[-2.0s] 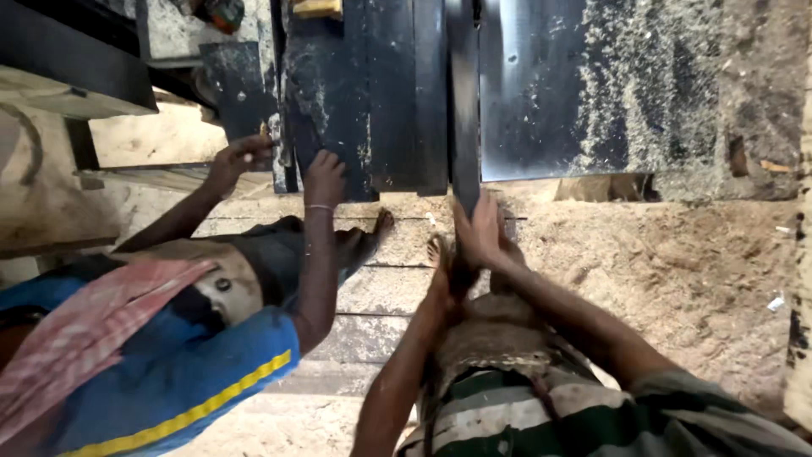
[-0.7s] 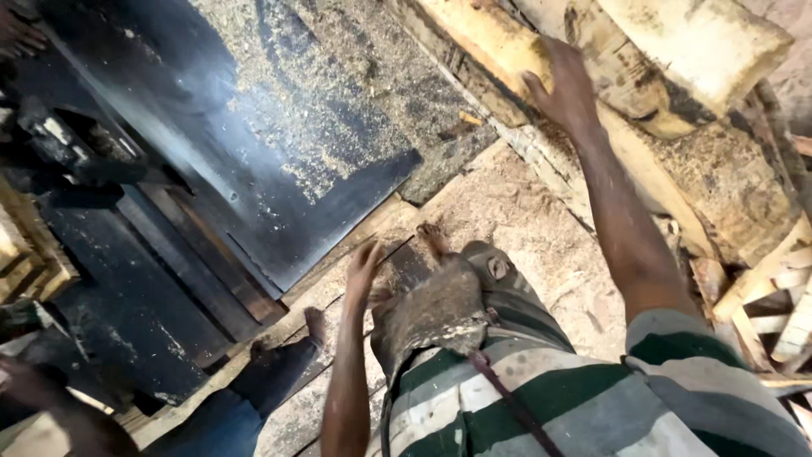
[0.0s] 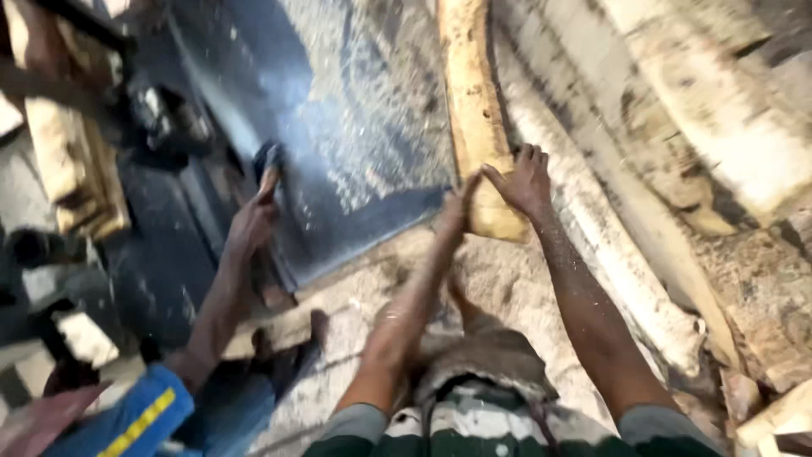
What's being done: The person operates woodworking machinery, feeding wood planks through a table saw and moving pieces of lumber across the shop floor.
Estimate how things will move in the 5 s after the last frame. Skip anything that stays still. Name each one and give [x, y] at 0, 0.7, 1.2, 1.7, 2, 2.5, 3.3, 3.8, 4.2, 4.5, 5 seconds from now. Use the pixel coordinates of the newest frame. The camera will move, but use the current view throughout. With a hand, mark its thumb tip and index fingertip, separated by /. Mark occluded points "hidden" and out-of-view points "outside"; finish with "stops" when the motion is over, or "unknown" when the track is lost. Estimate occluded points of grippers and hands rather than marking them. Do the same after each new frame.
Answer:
short curved yellow log: [475, 108] [386, 253] [366, 283] [354, 277] [349, 263] [333, 219] [301, 192] [292, 171] [302, 145] [299, 139] [269, 86]
left hand: [476, 180]/[469, 195] [421, 363]/[407, 343] [394, 371]/[381, 354] [379, 368]/[367, 350] [371, 356]/[341, 341] [348, 297]/[320, 285] [322, 283]/[308, 277] [298, 247]/[287, 242] [282, 202]/[275, 197] [262, 206]/[250, 200] [340, 412]/[345, 402]
right hand: [489, 169]/[523, 153] [423, 328]/[429, 305] [395, 332]/[402, 311] [385, 324]/[389, 304] [385, 307]/[395, 292] [360, 262]/[372, 241] [356, 267]/[371, 244] [323, 234]/[338, 212] [306, 188]/[321, 169] [291, 136]/[304, 116] [326, 122]/[342, 98]

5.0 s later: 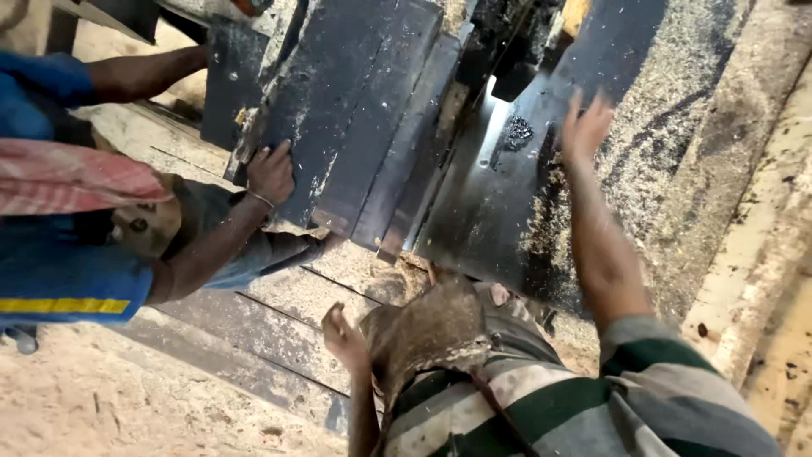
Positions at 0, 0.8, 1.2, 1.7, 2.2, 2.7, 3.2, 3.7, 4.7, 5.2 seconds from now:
short curved yellow log: [575, 15] [575, 15] [491, 235] [467, 239] [481, 172] [496, 115] [487, 144] [508, 101] outside outside
left hand: [340, 310]/[343, 302] [409, 274]/[411, 269] [427, 330]/[420, 308] [406, 341]/[403, 325] [449, 250]/[435, 217] [455, 200]/[440, 170] [433, 213]/[434, 197] [458, 132]/[461, 122] [352, 278]/[359, 276] [392, 287]/[394, 286]
right hand: [574, 97]/[599, 94] [534, 154]/[593, 139] [429, 289]/[501, 276] [405, 301]/[476, 285] [437, 219]/[508, 195] [454, 166]/[518, 143] [470, 232]/[493, 216] [500, 151]/[519, 138] [595, 94]/[598, 92] [557, 134]/[574, 126]

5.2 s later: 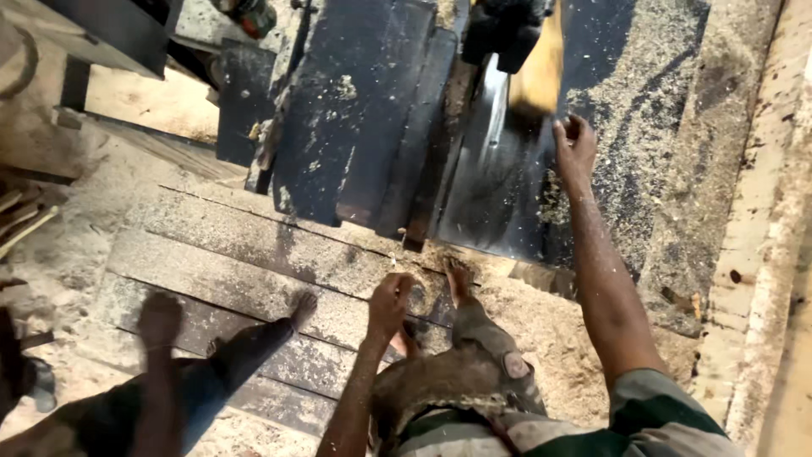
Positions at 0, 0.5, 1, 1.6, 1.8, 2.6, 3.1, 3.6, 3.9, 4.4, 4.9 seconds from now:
short curved yellow log: [539, 57] [489, 213] [474, 241] [487, 191] [495, 142] [496, 141] [510, 112] [518, 143] [522, 161] [530, 191] [428, 306]
left hand: [409, 279]/[411, 280] [426, 326]/[421, 312] [438, 357]/[423, 332] [489, 288]/[450, 221] [495, 238]/[456, 175] [459, 199]/[459, 183] [472, 113]/[473, 109] [410, 288]/[404, 280] [359, 341]/[363, 335] [416, 352]/[419, 350] [408, 393]/[405, 378]
right hand: [557, 125]/[572, 117] [445, 266]/[508, 236] [420, 313]/[478, 280] [455, 223]/[514, 195] [461, 176]/[520, 148] [500, 208]/[503, 196] [526, 124]/[528, 117] [578, 71]/[574, 75] [586, 153]/[585, 148] [536, 216]/[571, 197] [398, 331]/[442, 306]

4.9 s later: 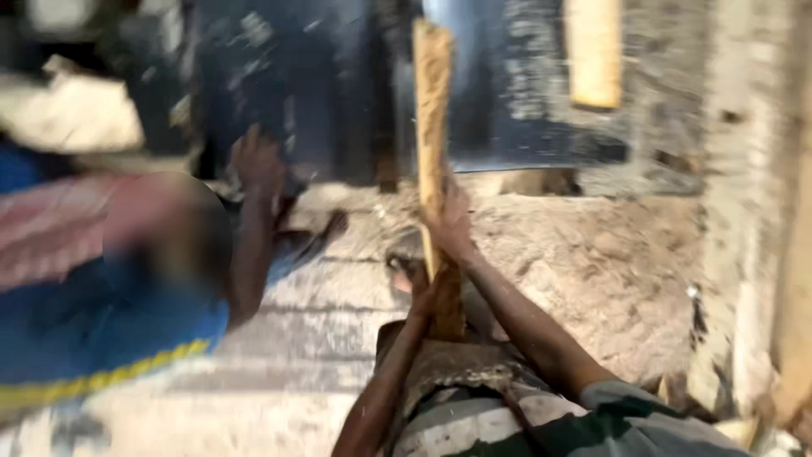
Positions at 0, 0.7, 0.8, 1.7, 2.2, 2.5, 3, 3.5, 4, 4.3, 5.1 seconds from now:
dark narrow spacer strip: [386, 95] [386, 95] [386, 95] [386, 95] [386, 95] [386, 95] [386, 95] [381, 101] [360, 166] [281, 121] [267, 35]
short curved yellow log: [434, 171] [423, 72] [435, 48] [422, 16] outside outside hidden hidden hidden hidden hidden
flat pale yellow plank: [594, 32] [594, 32] [594, 32] [594, 32] [594, 32] [594, 32] [594, 32] [545, 68] [497, 151] [459, 105] [511, 6]
left hand: [442, 259]/[435, 251] [445, 192]/[408, 168] [460, 165]/[412, 118] [418, 103]/[411, 90] [410, 36]/[409, 27] outside [356, 163]/[352, 167] [378, 193]/[382, 198] [387, 260]/[374, 247] [328, 207]/[291, 215] [507, 55]/[483, 13]
right hand: [412, 201]/[447, 160] [410, 110]/[450, 68] [412, 88]/[457, 53] [458, 100]/[448, 83] [459, 48]/[448, 43] outside outside [527, 190]/[574, 156] [535, 250]/[557, 235] [513, 211]/[528, 198] [496, 83]/[526, 63]

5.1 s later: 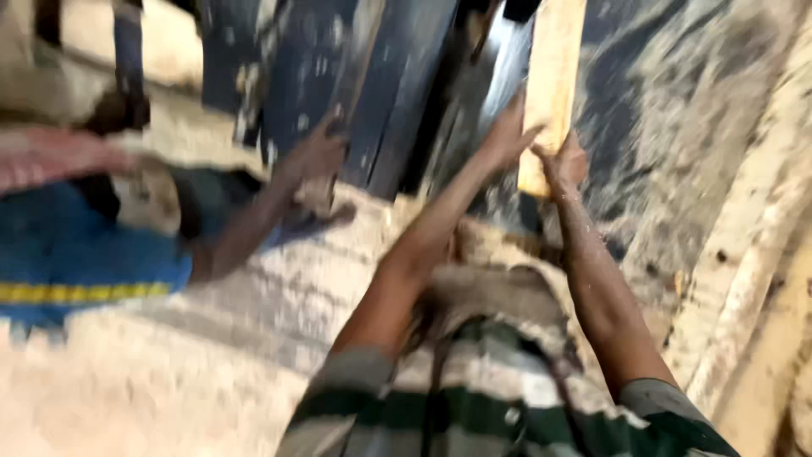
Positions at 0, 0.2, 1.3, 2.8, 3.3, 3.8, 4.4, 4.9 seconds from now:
dark narrow spacer strip: [345, 95] [345, 95] [405, 164] hidden hidden hidden hidden hidden
flat pale yellow plank: [553, 76] [542, 32] hidden hidden hidden hidden hidden hidden
long whitish bark-covered log: [749, 241] [749, 241] hidden [696, 200] [642, 221] [560, 155] [481, 172] [418, 219]
left hand: [543, 127]/[528, 85] [450, 193]/[442, 175] [394, 256]/[376, 242] [394, 192]/[391, 185] [524, 331]/[514, 324] [425, 259]/[427, 261] [409, 328]/[418, 330] [387, 373]/[389, 374]
right hand: [526, 147]/[557, 134] [558, 66]/[587, 49] [410, 220]/[424, 194] [630, 439]/[646, 435] [636, 389]/[620, 365] [455, 301]/[439, 290] [441, 318]/[438, 305] [419, 336]/[422, 332]

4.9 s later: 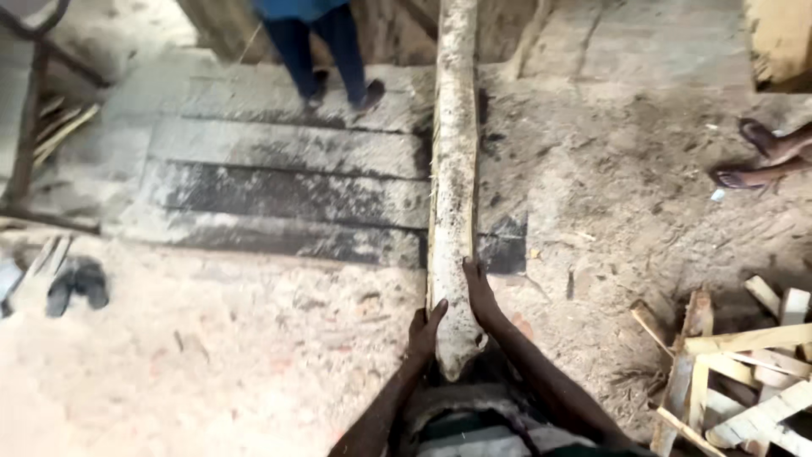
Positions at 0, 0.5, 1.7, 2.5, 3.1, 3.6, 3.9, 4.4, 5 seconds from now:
long whitish bark-covered log: [455, 146] [461, 139] [471, 95] [477, 24] outside outside outside outside hidden
left hand: [442, 308]/[443, 309] [448, 298]/[443, 292] [451, 265]/[436, 251] [449, 203]/[437, 205] [459, 175]/[440, 150] [479, 123]/[456, 92] [486, 34]/[466, 7] outside [446, 55]/[434, 44]
right hand: [468, 269]/[468, 264] [476, 256]/[476, 253] [479, 221]/[479, 216] [482, 155]/[483, 149] [486, 129]/[487, 120] [503, 144]/[500, 126] [515, 63]/[521, 40] outside outside

